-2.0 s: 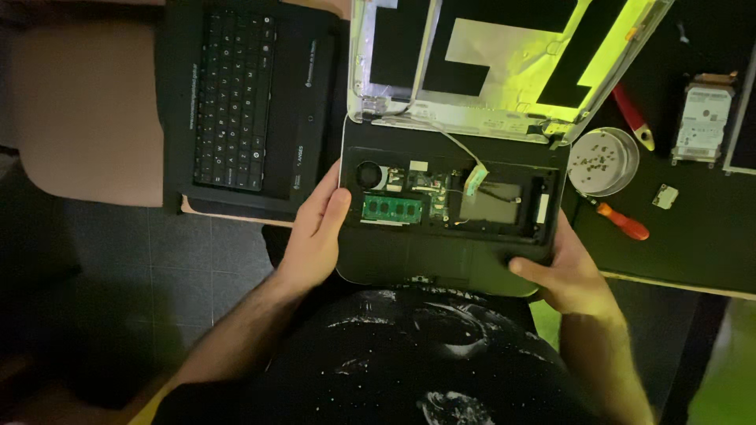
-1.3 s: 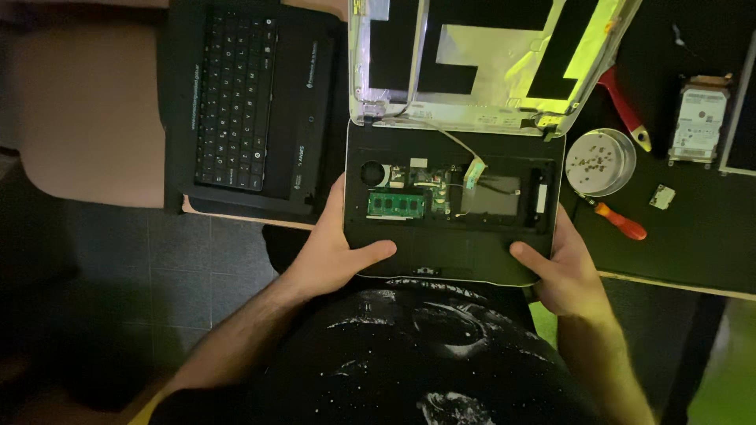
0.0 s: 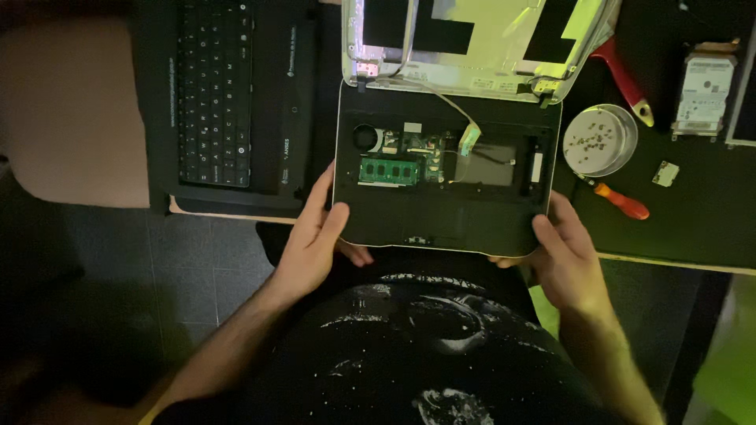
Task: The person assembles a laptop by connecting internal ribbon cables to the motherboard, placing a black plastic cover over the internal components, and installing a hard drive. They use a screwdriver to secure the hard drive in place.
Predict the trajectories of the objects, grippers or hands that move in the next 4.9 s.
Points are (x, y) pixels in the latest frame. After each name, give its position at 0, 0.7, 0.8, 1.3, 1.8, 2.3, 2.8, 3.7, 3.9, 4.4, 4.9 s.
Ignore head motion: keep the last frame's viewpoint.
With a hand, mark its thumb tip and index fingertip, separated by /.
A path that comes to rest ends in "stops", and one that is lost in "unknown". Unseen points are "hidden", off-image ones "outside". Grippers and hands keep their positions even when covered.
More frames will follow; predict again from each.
left hand: (341, 207)/(338, 162) (338, 228)/(335, 174) (342, 222)/(341, 170) (345, 225)/(341, 159) (360, 218)/(358, 153) (399, 227)/(411, 139) (416, 238)/(430, 140) (363, 245)/(370, 238) (361, 240)/(373, 234) (372, 241)/(383, 239) (407, 219)/(376, 221)
right hand: (538, 216)/(527, 192) (518, 243)/(541, 208) (517, 250)/(544, 202) (528, 254)/(551, 177) (525, 249)/(537, 187) (489, 256)/(485, 143) (477, 255)/(485, 133) (491, 257)/(491, 258) (494, 259)/(487, 257) (485, 250)/(469, 246) (475, 177)/(474, 165)

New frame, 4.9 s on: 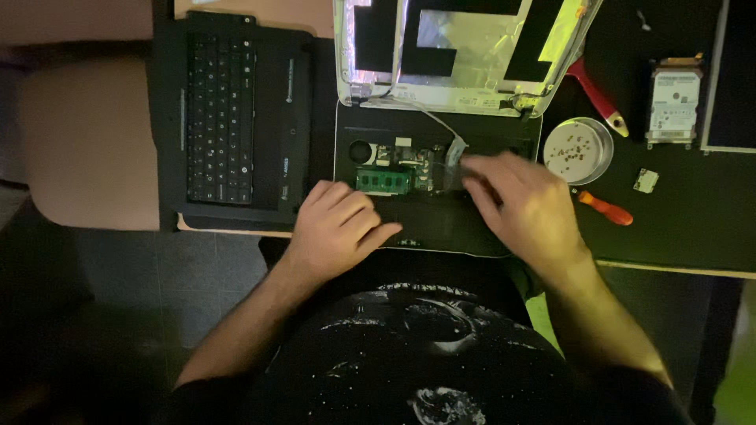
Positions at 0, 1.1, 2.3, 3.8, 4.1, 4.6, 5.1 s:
silver hard drive: (675, 103) (675, 103) (675, 103) (678, 99) (677, 101) (711, 120) (706, 150)
grey display cable with taped connector: (445, 126) (433, 109) (431, 99) (455, 98) stops
left hand: (402, 223)/(372, 226) (417, 218)/(406, 204) (415, 224)/(407, 207) (411, 218)/(402, 210) (413, 217)/(403, 210) (408, 215)/(403, 209) (402, 211)/(396, 206)
right hand: (465, 181)/(463, 170) (464, 111)/(466, 108) (463, 91)/(456, 104) (649, 148)/(676, 139) (639, 142)/(674, 138) (689, 159)/(752, 121) (753, 201)/(713, 107)

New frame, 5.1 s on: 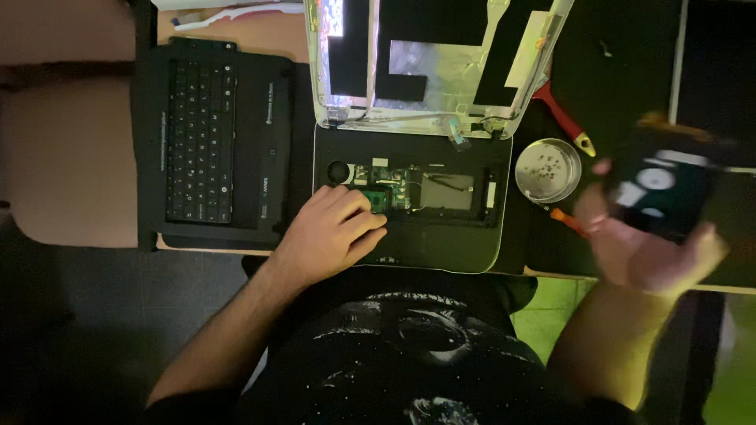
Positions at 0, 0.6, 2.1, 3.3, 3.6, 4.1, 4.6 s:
silver hard drive: (661, 183) (467, 223) (459, 214) (443, 193) stops
left hand: (384, 227)/(379, 222) (422, 235)/(412, 205) (401, 204)/(398, 206) stops
right hand: (702, 227)/(668, 139) (471, 250)/(479, 196) (471, 239)/(465, 211) (451, 214)/(447, 185) (452, 215)/(444, 187) (453, 216)/(441, 195) (458, 211)/(462, 207)

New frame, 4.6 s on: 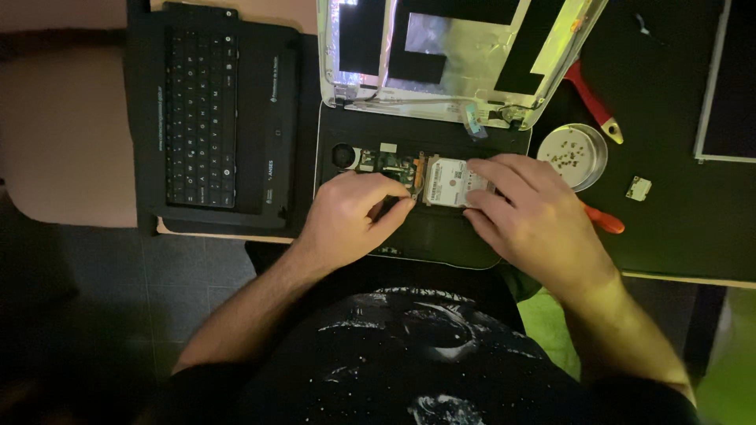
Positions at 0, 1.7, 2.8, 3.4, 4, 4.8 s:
left hand: (409, 196)/(410, 194) (410, 198)/(410, 194) (410, 203)/(410, 193) (404, 200)/(405, 197) (401, 206)/(400, 183) (423, 213)/(426, 188)

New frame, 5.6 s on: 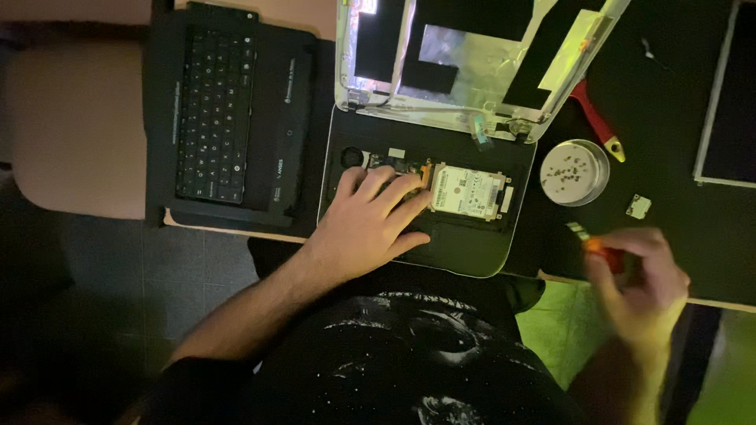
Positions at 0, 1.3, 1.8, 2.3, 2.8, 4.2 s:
orange-handled screwdriver: (600, 249) (462, 149) (474, 161) (467, 168) (470, 167) (443, 172)
left hand: (428, 238)/(426, 195) (434, 244)/(422, 195) (434, 248)/(427, 198) (431, 238)/(420, 193) (441, 247)/(426, 201) (443, 254)/(434, 197)
right hand: (594, 247)/(603, 240) (454, 145)/(462, 137) (468, 155)/(490, 150) (458, 169)/(459, 150) (460, 164)/(459, 152) (445, 165)/(446, 163)

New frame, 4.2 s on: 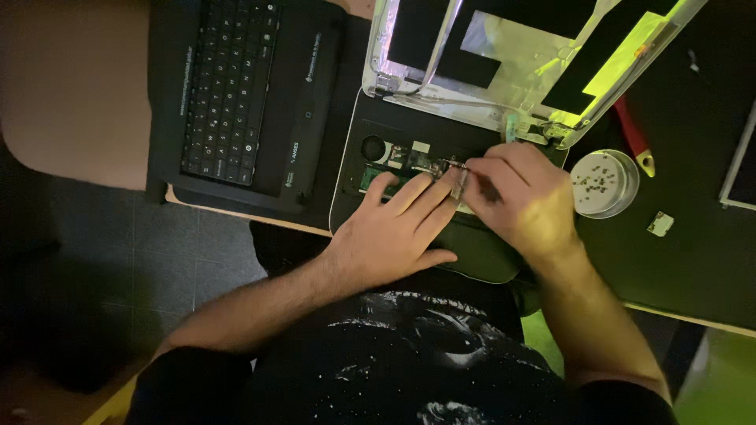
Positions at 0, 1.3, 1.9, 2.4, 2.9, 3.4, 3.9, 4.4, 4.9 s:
orange-handled screwdriver: (475, 172) (467, 173) (506, 174) hidden hidden hidden hidden hidden hidden
right hand: (470, 164)/(472, 161) (468, 164)/(469, 169) (501, 168)/(503, 165) (448, 162)/(455, 158) (443, 161)/(456, 170) stops

